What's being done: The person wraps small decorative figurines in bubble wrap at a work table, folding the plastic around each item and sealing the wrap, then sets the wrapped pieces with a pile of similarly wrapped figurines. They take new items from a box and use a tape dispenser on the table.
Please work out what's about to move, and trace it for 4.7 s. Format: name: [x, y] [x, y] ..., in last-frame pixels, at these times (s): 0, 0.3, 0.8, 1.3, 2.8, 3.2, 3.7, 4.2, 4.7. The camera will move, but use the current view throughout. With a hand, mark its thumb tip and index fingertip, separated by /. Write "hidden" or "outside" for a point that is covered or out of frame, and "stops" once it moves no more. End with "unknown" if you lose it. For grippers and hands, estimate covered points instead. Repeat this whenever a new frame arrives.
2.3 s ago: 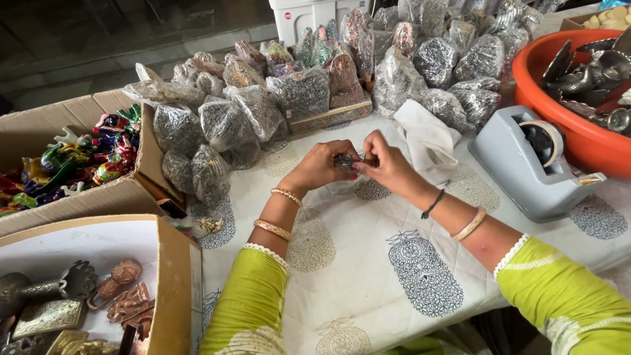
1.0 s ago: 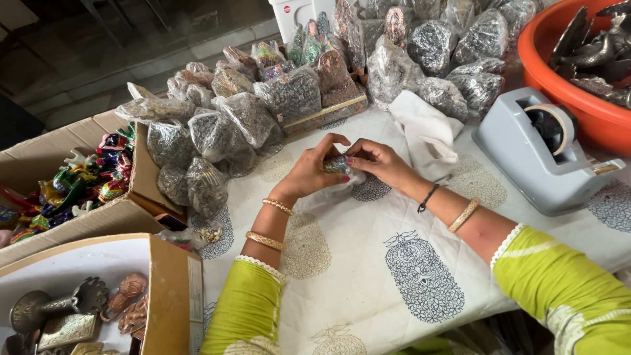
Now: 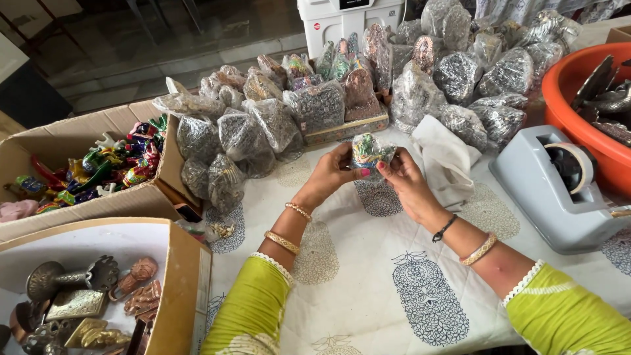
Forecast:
small multicolored figurine in clear wrap: [369, 156] [370, 159] [370, 163] [367, 156] [327, 45] [318, 65] stops
left hand: [369, 176]/[364, 151] [368, 178]/[363, 151] [369, 181]/[363, 156] [363, 174]/[353, 146] [334, 46]/[308, 47] [318, 31]/[300, 30] [380, 153]/[375, 146] [377, 199]/[371, 177] [370, 198]/[365, 174]
right hand: [383, 167]/[384, 155] [374, 182]/[376, 162] [375, 184]/[375, 164] [384, 172]/[388, 153] [383, 166]/[380, 155] [384, 167]/[380, 158] [388, 169]/[384, 162] [395, 184]/[398, 166] [483, 315]/[479, 299]

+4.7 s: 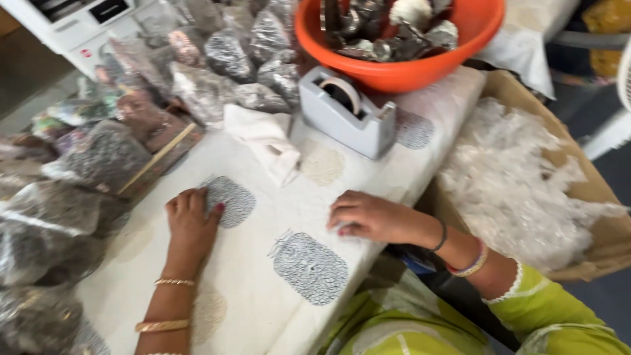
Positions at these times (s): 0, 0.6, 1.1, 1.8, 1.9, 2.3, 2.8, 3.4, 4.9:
left hand: [223, 207]/[206, 189] [225, 205]/[209, 188] [223, 207]/[208, 190] [225, 217]/[210, 197] [223, 217]/[207, 200] [224, 212]/[209, 194] [225, 211]/[211, 192] [224, 209]/[210, 191] [229, 198]/[223, 185]
right hand: [339, 240]/[333, 229] [486, 173]/[493, 164] [506, 155]/[495, 137] [503, 159]/[503, 158] [505, 160]/[504, 151] [503, 129]/[504, 119] [513, 144]/[502, 134] [487, 141]/[491, 135] [471, 101]/[481, 96]

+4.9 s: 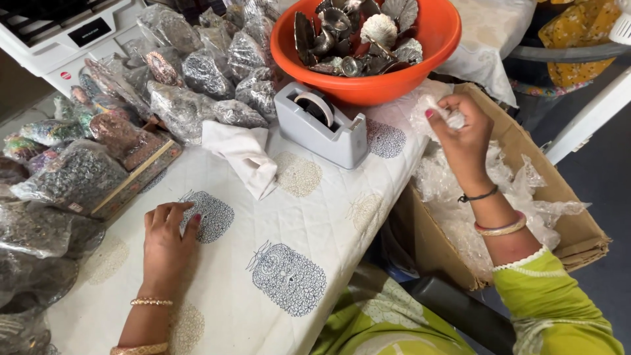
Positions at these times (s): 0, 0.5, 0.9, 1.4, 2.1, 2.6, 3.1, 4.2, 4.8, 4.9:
crumpled clear plastic wrap: [439, 116] [359, 210] [348, 209] [236, 192] [121, 220] [115, 222] [118, 214] [149, 203] [158, 207] [164, 210]
left hand: [197, 218]/[191, 205] [344, 255]/[324, 199] [318, 222]/[321, 209] [204, 200]/[205, 202] [102, 232]/[108, 235] [97, 231]/[102, 239] [101, 225]/[104, 233] [128, 223]/[113, 220] [140, 219]/[130, 214] [151, 217]/[139, 211]
right hand: [430, 114]/[439, 109] [346, 230]/[354, 199] [408, 212]/[410, 189] [432, 198]/[421, 186] [432, 182]/[423, 166] [439, 162]/[437, 156] [354, 169]/[353, 169] [161, 173]/[158, 173] [155, 164]/[147, 162] [143, 188]/[130, 178]

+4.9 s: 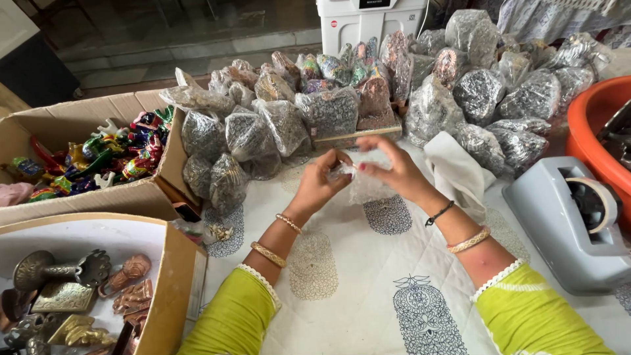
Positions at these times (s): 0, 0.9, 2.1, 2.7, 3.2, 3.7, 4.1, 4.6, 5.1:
crumpled clear plastic wrap: [367, 181] [346, 155] [349, 184] [341, 182] [346, 181] [352, 183] [358, 155] [362, 156] [365, 160]
left hand: [351, 177]/[348, 167] [289, 134]/[280, 129] [316, 150]/[329, 158] [351, 166]/[343, 155] [345, 164]/[347, 155] [325, 165]/[335, 152] [332, 170]/[342, 159] [347, 169]/[347, 149] [351, 178]/[358, 157]
right hand: [372, 156]/[366, 140] [395, 147]/[400, 143] [375, 155]/[371, 145] [368, 169]/[364, 165] [378, 165]/[373, 158] [377, 165]/[382, 169] [371, 168]/[374, 151] [362, 175]/[366, 148] [386, 146]/[391, 151]

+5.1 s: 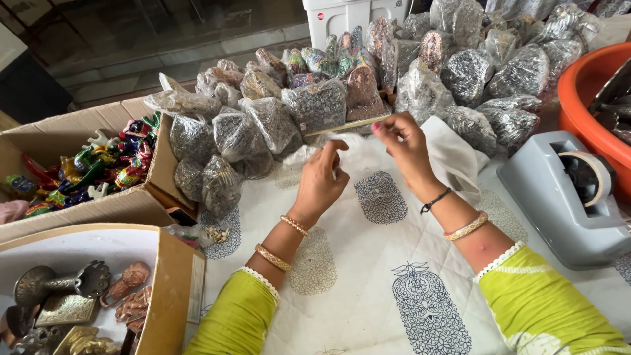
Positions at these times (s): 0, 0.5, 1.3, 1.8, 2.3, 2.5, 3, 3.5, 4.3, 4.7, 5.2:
crumpled clear plastic wrap: [350, 151] [351, 170] [349, 182] [353, 180] [351, 184] [351, 184] [350, 184] [341, 177] [344, 178] [356, 158] [347, 144]
left hand: [337, 170]/[343, 148] [333, 172]/[340, 156] [341, 169]/[337, 167] [344, 169]/[340, 167] [342, 169]/[340, 170] [341, 168]/[339, 170] [339, 165]/[340, 169] [327, 162]/[331, 164] [352, 178]/[351, 176] [334, 158]/[338, 159] [293, 135]/[294, 136]
right hand: [370, 135]/[376, 139] [357, 165]/[357, 162] [351, 173]/[349, 165] [357, 164]/[356, 159] [352, 166]/[349, 161] [350, 170]/[351, 164] [348, 164]/[347, 157] [346, 167]/[346, 163] [354, 169]/[350, 156] [387, 139]/[389, 130] [403, 127]/[404, 119]

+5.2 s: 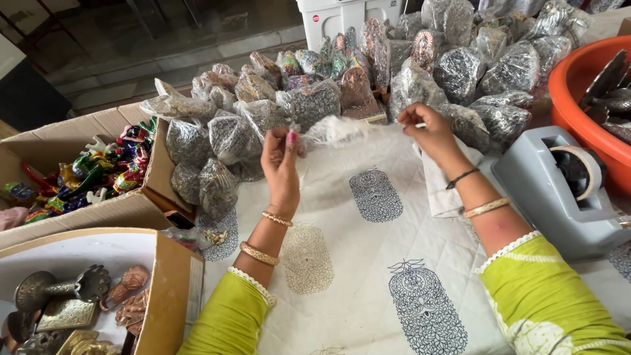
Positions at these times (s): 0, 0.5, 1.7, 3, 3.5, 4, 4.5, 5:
crumpled clear plastic wrap: [345, 143] [365, 184] [353, 186] [363, 180] [365, 188] [376, 182] [369, 178] [357, 179]
left hand: [290, 136]/[292, 137] [317, 138]/[319, 129] [332, 153]/[320, 153] [319, 154]/[317, 158] [330, 153]/[325, 156] [346, 161]/[341, 164] [322, 156]/[323, 157] [334, 149]/[334, 146]
right hand: [401, 125]/[402, 117] [364, 144]/[354, 162] [348, 154]/[351, 144] [384, 118]/[386, 115] [355, 153]/[359, 144] [375, 124]/[372, 130] [379, 120]/[380, 123] [352, 156]/[344, 131]

